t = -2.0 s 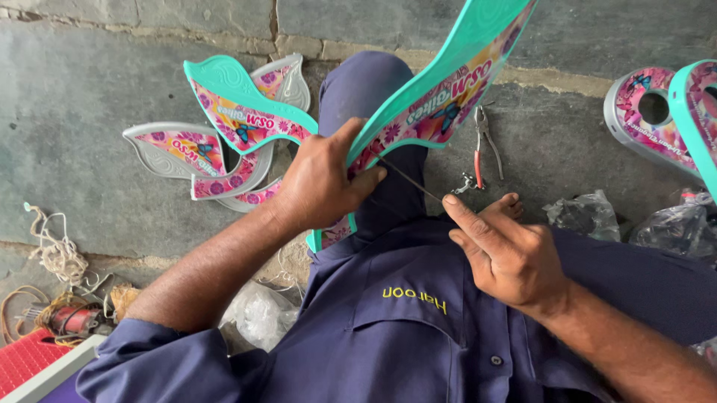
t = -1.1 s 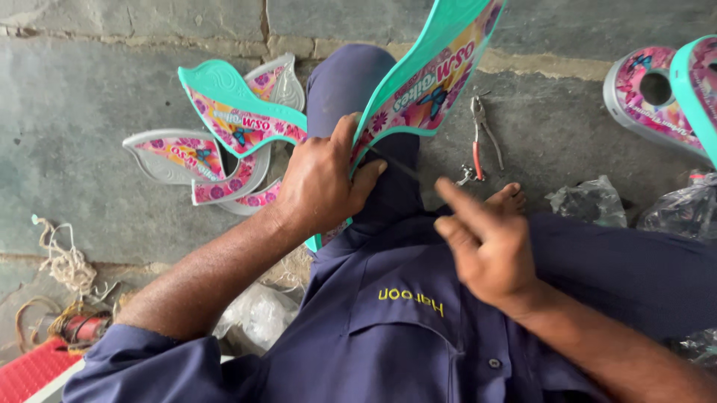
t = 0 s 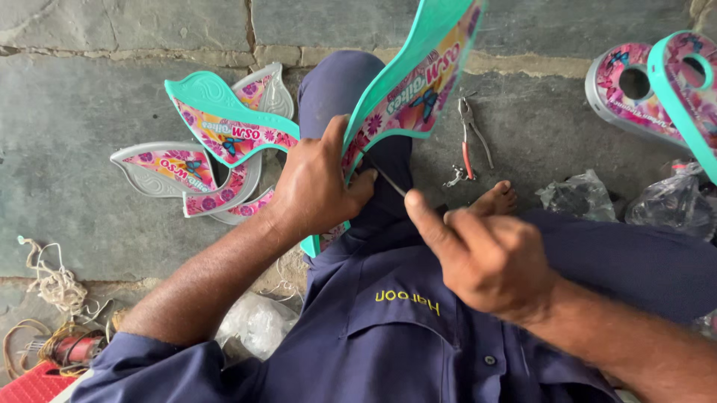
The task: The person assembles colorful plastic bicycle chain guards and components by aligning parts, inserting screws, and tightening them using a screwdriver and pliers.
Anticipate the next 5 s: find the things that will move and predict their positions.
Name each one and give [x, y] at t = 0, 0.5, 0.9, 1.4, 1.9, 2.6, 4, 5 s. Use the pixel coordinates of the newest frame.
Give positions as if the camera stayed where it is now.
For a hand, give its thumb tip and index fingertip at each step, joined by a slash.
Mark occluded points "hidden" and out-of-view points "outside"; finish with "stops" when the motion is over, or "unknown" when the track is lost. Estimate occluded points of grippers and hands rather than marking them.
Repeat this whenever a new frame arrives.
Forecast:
teal chain guard panel with pink sticker: [412, 85] [406, 91] [405, 101] [395, 111] [397, 106] [403, 99] [406, 89] [410, 86]
thin metal file: [392, 182] [410, 181] [426, 179] [406, 182] [402, 183] [381, 187] [393, 180] [388, 171]
left hand: [369, 178]/[345, 125] [369, 171]/[348, 124] [341, 183]/[346, 139] [339, 190]/[338, 158] [341, 197]/[333, 147] [347, 192]/[333, 134] [348, 169]/[335, 124] [356, 168]/[333, 129]
right hand: [458, 227]/[419, 195] [473, 175]/[461, 144] [470, 241]/[470, 186] [449, 234]/[444, 187] [447, 234]/[438, 188] [460, 205]/[401, 195] [432, 234]/[426, 186] [422, 225]/[423, 181]

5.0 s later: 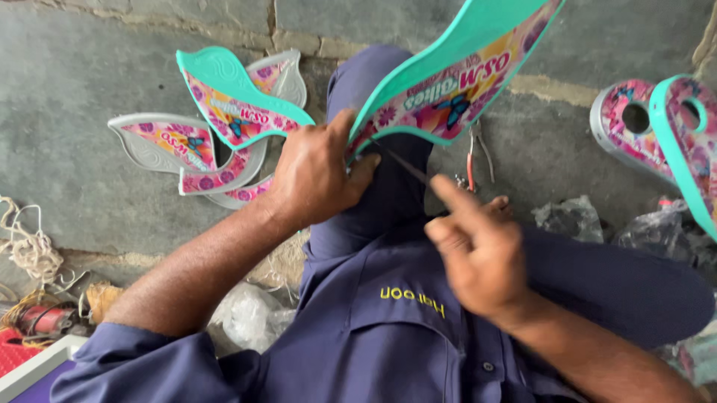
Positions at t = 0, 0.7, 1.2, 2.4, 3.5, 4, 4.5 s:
teal chain guard panel with pink sticker: [443, 87] [453, 80] [453, 38] [536, 56] [523, 65] stops
thin metal file: [409, 167] hidden [644, 221] [639, 159] [522, 191] [509, 168] [520, 152]
left hand: [372, 162]/[356, 120] [370, 154]/[347, 130] [373, 130]/[370, 75] [482, 89]/[494, 112] [505, 229]/[528, 195] [559, 276]/[561, 333] unknown
right hand: [435, 223]/[443, 179] [436, 233]/[412, 191] [570, 227]/[590, 167] [491, 175]/[484, 193] [510, 162]/[509, 175] [481, 181]/[499, 174] [457, 182]/[465, 180]

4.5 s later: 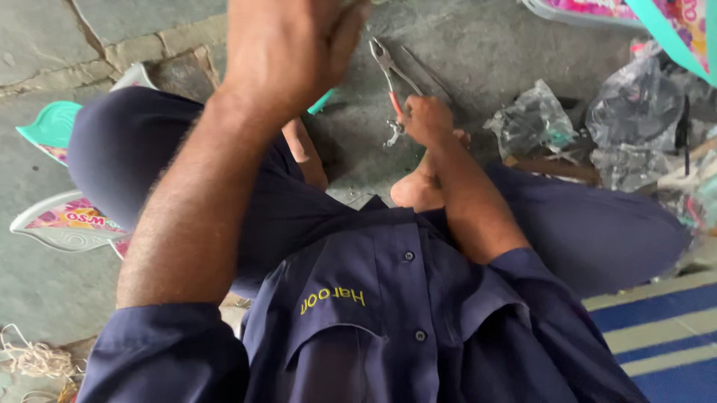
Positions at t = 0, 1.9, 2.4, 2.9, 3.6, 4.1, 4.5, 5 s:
teal chain guard panel with pink sticker: [322, 101] [322, 101] [322, 101] outside outside [489, 19] [474, 82] [453, 58]
teal chain guard panel with pink sticker: [50, 129] [50, 129] [50, 129] [50, 129] [50, 129] [50, 129] [118, 147] [58, 93]
right hand: [401, 120]/[409, 113] [415, 114]/[419, 111] [384, 166]/[391, 168] [394, 140]/[399, 135] [485, 38]/[494, 29] [536, 75]/[537, 72] [493, 125]/[504, 118] [507, 118]/[516, 109]

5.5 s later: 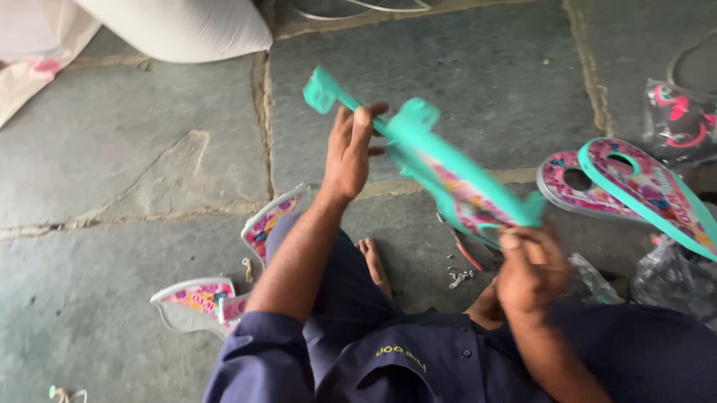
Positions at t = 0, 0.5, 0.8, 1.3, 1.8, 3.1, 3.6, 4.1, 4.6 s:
teal chain guard panel with pink sticker: [470, 179] [436, 181] [451, 184] [485, 209] [469, 239] [466, 234] [457, 178] [467, 205] [471, 245]
teal chain guard panel with pink sticker: [409, 162] [426, 208] [435, 241] [441, 237] [447, 242] [446, 243] [445, 220] [452, 238] [444, 247]
left hand: [369, 113]/[382, 108] [434, 156]/[423, 153] [461, 226]/[460, 207] [463, 238]/[458, 202] [461, 231]/[458, 202] [454, 219]/[459, 204] [451, 199]/[448, 191] [455, 216]/[457, 205] [457, 218]/[459, 211]
right hand: [511, 238]/[512, 234] [464, 276]/[467, 270] [529, 216]/[528, 211] [524, 138]/[526, 137] [467, 177]/[470, 173] [456, 172]/[455, 167] [495, 181]/[503, 179] [483, 163]/[478, 160] [464, 157]/[463, 163]

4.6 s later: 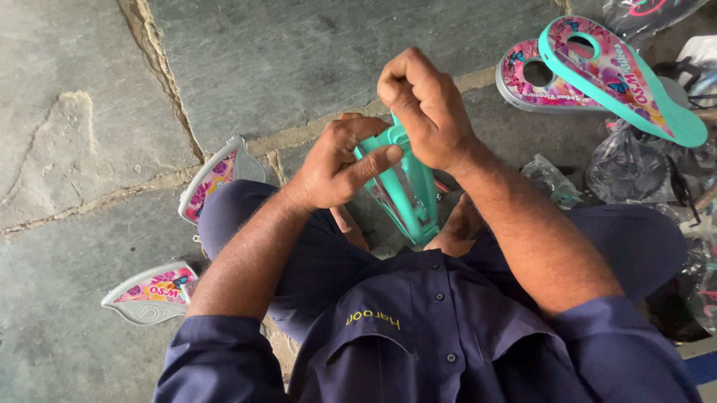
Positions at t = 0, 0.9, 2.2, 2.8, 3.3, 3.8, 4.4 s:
teal chain guard panel with pink sticker: [419, 179] [392, 119] [392, 115] [383, 106] [380, 107] [374, 96] [370, 86]
teal chain guard panel with pink sticker: [388, 196] [385, 179] [391, 183] [389, 176] [387, 178] [387, 170] [388, 144]
left hand: [396, 159]/[397, 148] [389, 151]/[384, 141] [398, 158]/[390, 147] [396, 151]/[387, 139] [395, 152]/[387, 140] [388, 148]/[383, 129] [389, 133]/[386, 118]
right hand: [388, 81]/[389, 88] [424, 115]/[422, 109] [408, 144]/[423, 129] [408, 139]/[416, 136] [405, 138]/[411, 137] [397, 131]/[401, 123] [395, 116]/[401, 109]

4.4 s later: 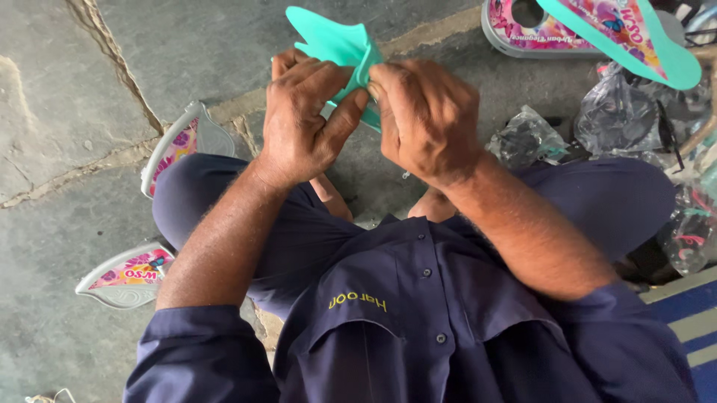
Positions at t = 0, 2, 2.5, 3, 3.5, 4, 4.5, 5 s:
teal chain guard panel with pink sticker: [338, 43] [293, 30] [319, 20] [327, 21] [281, 29] [261, 65] stops
teal chain guard panel with pink sticker: [364, 112] [278, 69] [299, 63] [315, 66] [297, 75] [241, 100] stops
long yellow screwdriver with green handle: hidden [600, 216] [600, 216] [601, 228] [676, 236] [438, 172] [428, 167] [433, 164]
left hand: [365, 98]/[360, 80] [213, 90]/[227, 90] [245, 89]/[256, 91] [272, 94]/[273, 100] [288, 95]/[268, 99] [314, 123]/[303, 115] stops
right hand: [370, 78]/[376, 70] [533, 220]/[551, 227] [519, 229]/[523, 234] [520, 222]/[532, 231] [571, 250]/[558, 245] [549, 201]/[558, 167] [554, 203]/[559, 167] [560, 202]/[566, 168]

